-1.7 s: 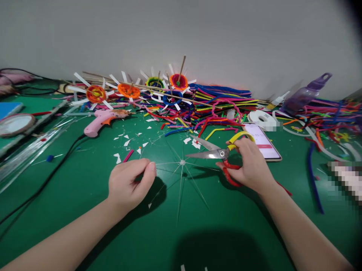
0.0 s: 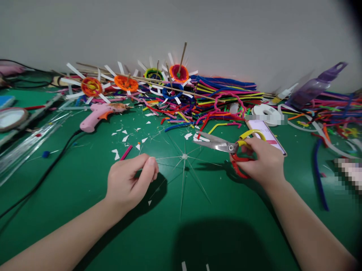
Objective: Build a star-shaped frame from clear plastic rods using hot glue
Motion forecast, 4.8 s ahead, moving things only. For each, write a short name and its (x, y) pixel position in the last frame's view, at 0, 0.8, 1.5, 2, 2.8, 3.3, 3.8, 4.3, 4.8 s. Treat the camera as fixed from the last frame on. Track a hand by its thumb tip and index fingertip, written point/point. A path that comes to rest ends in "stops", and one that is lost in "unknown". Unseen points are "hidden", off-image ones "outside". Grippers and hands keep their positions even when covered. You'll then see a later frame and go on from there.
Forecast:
scissors with red and yellow handles: (231, 148) (233, 144) (224, 146) (226, 143) (227, 143) (227, 143) (227, 145) (231, 154) (228, 156)
clear plastic rod star frame: (185, 157) (190, 157) (187, 164) (188, 162) (194, 160) stops
left hand: (152, 160)/(153, 178) (183, 188)/(190, 157) (175, 169)/(189, 168) (173, 166)/(184, 161) (151, 142)/(157, 135) (163, 159)/(156, 168) (171, 181)/(163, 202) (187, 196)/(184, 202) (186, 196)/(181, 206)
right hand: (237, 152)/(239, 147) (239, 152)/(241, 147) (229, 155)/(231, 143) (230, 154)/(233, 144) (232, 154)/(234, 144) (232, 154)/(234, 143) (232, 155)/(234, 145) (239, 157)/(243, 155) (238, 159)/(241, 156)

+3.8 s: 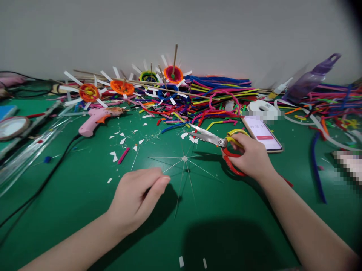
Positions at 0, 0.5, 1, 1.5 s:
scissors with red and yellow handles: (221, 142) (225, 151) (223, 153) (222, 154)
left hand: (162, 179)/(156, 200) (181, 193)/(179, 200) (180, 193)/(176, 204) (179, 193)/(174, 206)
right hand: (227, 152)/(227, 142) (233, 154)/(237, 151) stops

